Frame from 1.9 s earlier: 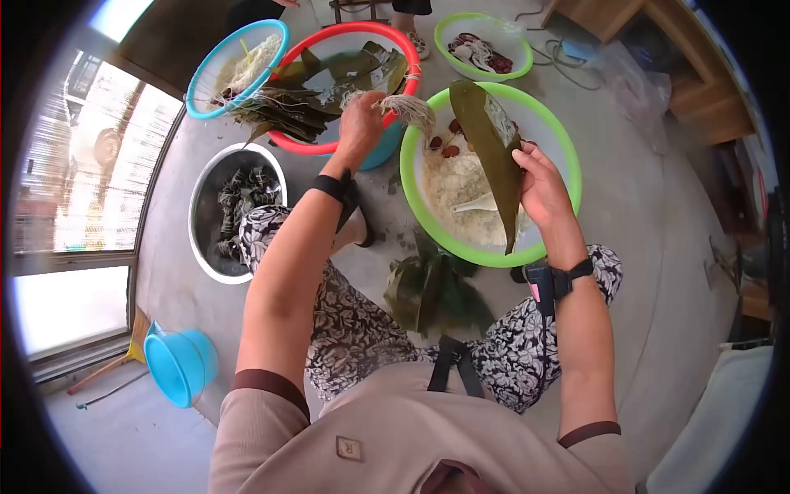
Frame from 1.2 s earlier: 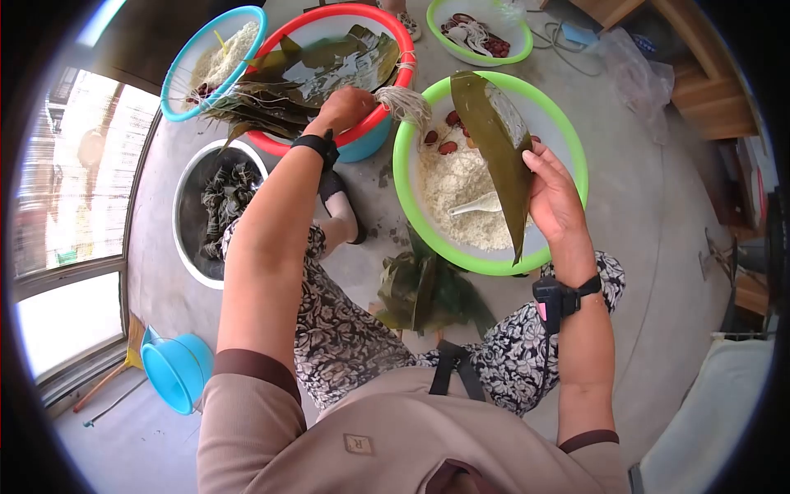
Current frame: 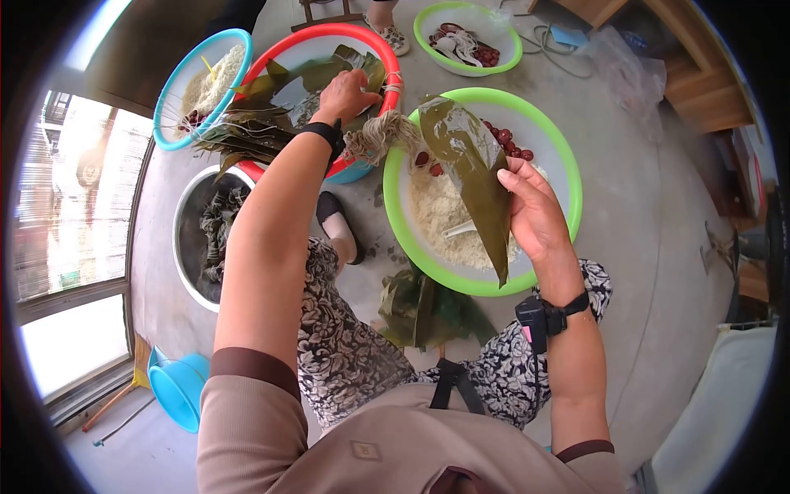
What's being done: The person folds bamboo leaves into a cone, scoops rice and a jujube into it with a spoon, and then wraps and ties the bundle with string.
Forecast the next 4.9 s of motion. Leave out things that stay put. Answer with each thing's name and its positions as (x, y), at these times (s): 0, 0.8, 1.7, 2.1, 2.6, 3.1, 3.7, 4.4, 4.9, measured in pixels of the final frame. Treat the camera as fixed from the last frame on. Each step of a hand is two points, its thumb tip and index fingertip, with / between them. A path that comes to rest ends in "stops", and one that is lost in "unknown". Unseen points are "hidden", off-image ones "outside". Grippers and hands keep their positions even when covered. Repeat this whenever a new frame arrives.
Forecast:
olive-green bamboo leaf: (474, 173) (476, 157) (503, 201) (460, 229) (503, 215) (510, 245) (505, 244) (506, 250) (487, 259)
broad dark green bamboo leaf: (346, 72) (363, 65) (292, 21) outside (506, 196) (497, 235) (488, 239) (430, 264) (469, 241)
left hand: (375, 98)/(363, 84) (368, 76)/(360, 75) (264, 28)/(277, 18) (378, 19)/(394, 5) (443, 257)/(446, 250) (457, 217)/(466, 203) (440, 205)/(455, 200) (425, 245)/(428, 230) (453, 259)/(482, 240)
right hand: (506, 174)/(498, 157) (511, 155)/(503, 142) (527, 175)/(511, 146) (508, 158)/(458, 166) (555, 167)/(540, 145) (547, 183)/(535, 162) (544, 184)/(533, 166) (507, 214)/(501, 215) (494, 212)/(482, 226)

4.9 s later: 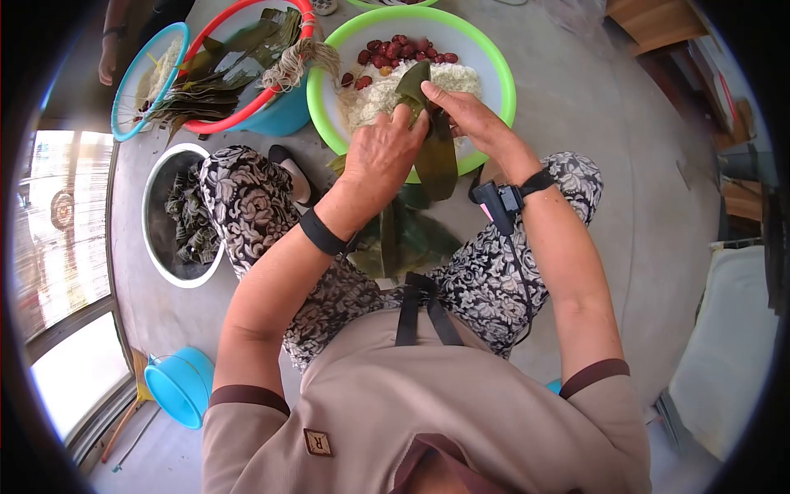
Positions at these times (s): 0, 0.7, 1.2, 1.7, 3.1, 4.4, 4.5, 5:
olive-green bamboo leaf: (434, 142) (460, 122) (470, 129) (472, 132) (430, 118) stops
broad dark green bamboo leaf: (401, 109) (429, 119) (427, 117) (430, 118) (418, 115) stops
left hand: (394, 144)/(421, 118) (399, 147)/(393, 127) (388, 136)/(393, 120) (389, 142)/(395, 125) (400, 111)/(415, 94) (386, 80)/(415, 82) (407, 93)/(416, 86) (409, 104)/(413, 91)
right hand: (427, 85)/(423, 112) (481, 69)/(466, 66) (490, 59)/(471, 57) (494, 58)/(472, 55) (447, 61)/(427, 44) (422, 75)/(418, 39) (425, 74)/(423, 38) (431, 64)/(441, 34)

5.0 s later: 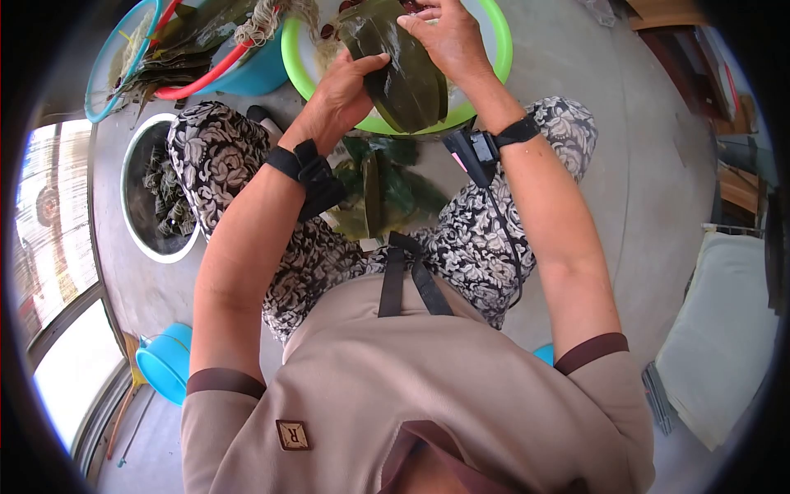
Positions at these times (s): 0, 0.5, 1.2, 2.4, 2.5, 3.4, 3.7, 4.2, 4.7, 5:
olive-green bamboo leaf: (410, 72) (396, 78) (408, 81) (401, 79) (401, 80) (413, 89) (410, 87) (401, 89) stops
broad dark green bamboo leaf: (397, 68) (386, 74) (405, 78) (397, 78) (397, 78) (407, 89) (405, 87) (396, 89) stops
left hand: (388, 54)/(392, 41) (368, 54)/(378, 49) (389, 47)/(395, 39) (371, 33)/(379, 19) (371, 36)/(377, 27) (360, 32)/(374, 22) (382, 36)/(387, 38) (378, 28)/(382, 35) (387, 35)/(385, 35) (374, 27)/(373, 31)
right hand: (413, 13)/outside (415, 73)/(411, 69) (416, 43)/(410, 35) (412, 31)/(400, 27) (412, 31)/(402, 28) (422, 25)/(417, 30) (414, 23)/(411, 29) (403, 28)/(404, 30) (407, 23)/(405, 26) (401, 27)/(399, 30)

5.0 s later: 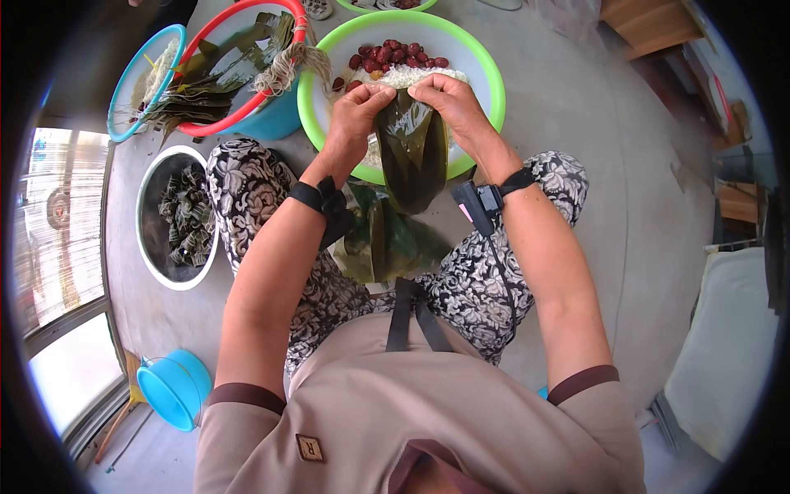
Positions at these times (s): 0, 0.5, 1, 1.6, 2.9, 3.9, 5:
olive-green bamboo leaf: (415, 146) (410, 150) (408, 143) (406, 144) (415, 148) (409, 148) (398, 144)
left hand: (390, 90)/(389, 93) (394, 93)/(392, 89) (403, 104)/(399, 95) (401, 105)/(389, 86) (393, 120)/(398, 102) (382, 91)/(394, 92) (358, 84)/(383, 84)
right hand: (413, 91)/(412, 93) (412, 87)/(408, 88) (415, 87)/(418, 89) (402, 93)/(413, 84) (396, 104)/(401, 87) (418, 95)/(415, 83) (393, 122)/(407, 120)

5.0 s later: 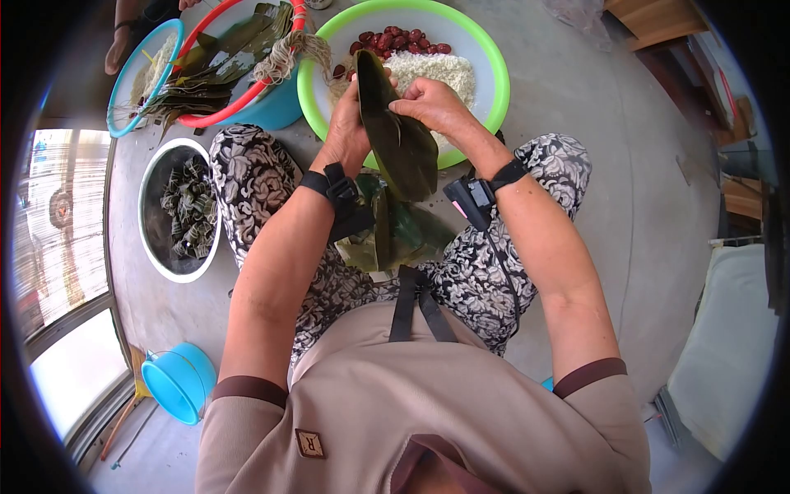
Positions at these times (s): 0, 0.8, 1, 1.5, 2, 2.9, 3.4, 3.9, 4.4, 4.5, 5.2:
olive-green bamboo leaf: (399, 131) (391, 121) (389, 123) (400, 131) (407, 134) (401, 145) (397, 138) (406, 147) (408, 148) (405, 145) (324, 130)
broad dark green bamboo leaf: (395, 131) (386, 121) (384, 123) (395, 131) (403, 134) (398, 145) (393, 138) (403, 147) (404, 148) (402, 145) (319, 130)
left hand: (358, 72)/(383, 72) (352, 66)/(370, 60) (347, 63)/(365, 58) (358, 71)/(378, 66) (371, 72)/(394, 77) (380, 90)/(384, 95) (367, 71)/(403, 75) (384, 83)/(413, 94) (382, 81)/(411, 89) (376, 76)/(406, 85) (291, 68)/(315, 59)
right hand: (392, 109)/(407, 107) (391, 114)/(400, 111) (388, 121)/(389, 119) (385, 110)/(398, 107) (406, 100)/(412, 104) (390, 107)/(411, 110) (392, 103)/(407, 110) (394, 83)/(419, 52) (393, 80)/(414, 46) (391, 78)/(412, 45) (389, 123)/(382, 122)

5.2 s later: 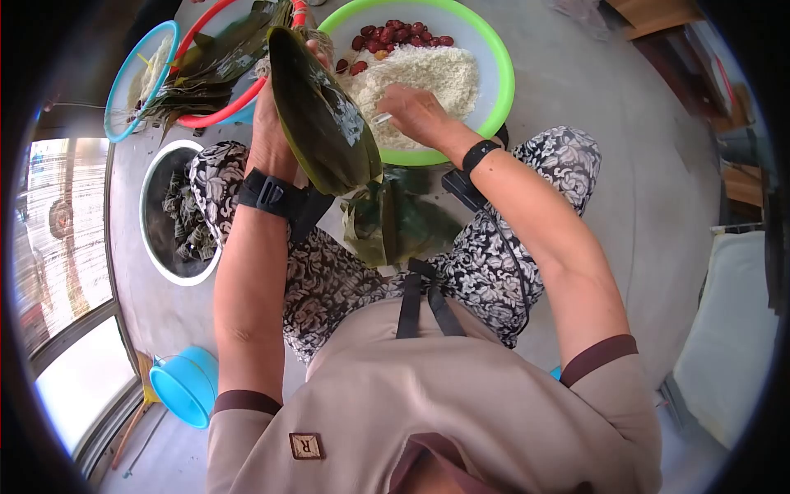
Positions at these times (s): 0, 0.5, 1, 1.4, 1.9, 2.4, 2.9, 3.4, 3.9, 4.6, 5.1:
olive-green bamboo leaf: (326, 119) (329, 126) (339, 134) (345, 134) (351, 134) (385, 135) (391, 136) (390, 142) (375, 146) (372, 142) (387, 147)
broad dark green bamboo leaf: (321, 119) (325, 126) (335, 135) (340, 134) (346, 134) (381, 135) (388, 136) (386, 142) (371, 146) (368, 142) (384, 148)
white spoon: (384, 117) (417, 103) (450, 91) (431, 115) (416, 96) (381, 54) (375, 49) (390, 56) (447, 104) (425, 86) (370, 65)
left hand: (289, 56)/(314, 46) (296, 60)/(324, 57) (310, 72)/(335, 70) (309, 72)/(335, 70) (315, 70)/(342, 72) (336, 68)/(374, 71) (340, 69)/(379, 67) (343, 72)/(384, 72) (331, 79)/(354, 74) (330, 80)/(352, 73) (349, 74)/(370, 69)
right hand: (392, 112)/(385, 111) (409, 96)/(409, 90) (448, 93)/(449, 95) (427, 109)/(424, 114) (434, 83)/(428, 87) (400, 39)/(397, 46) (389, 45)/(387, 37) (407, 42)/(405, 42) (450, 93)/(450, 91) (445, 77)/(438, 78) (385, 56)/(385, 50)

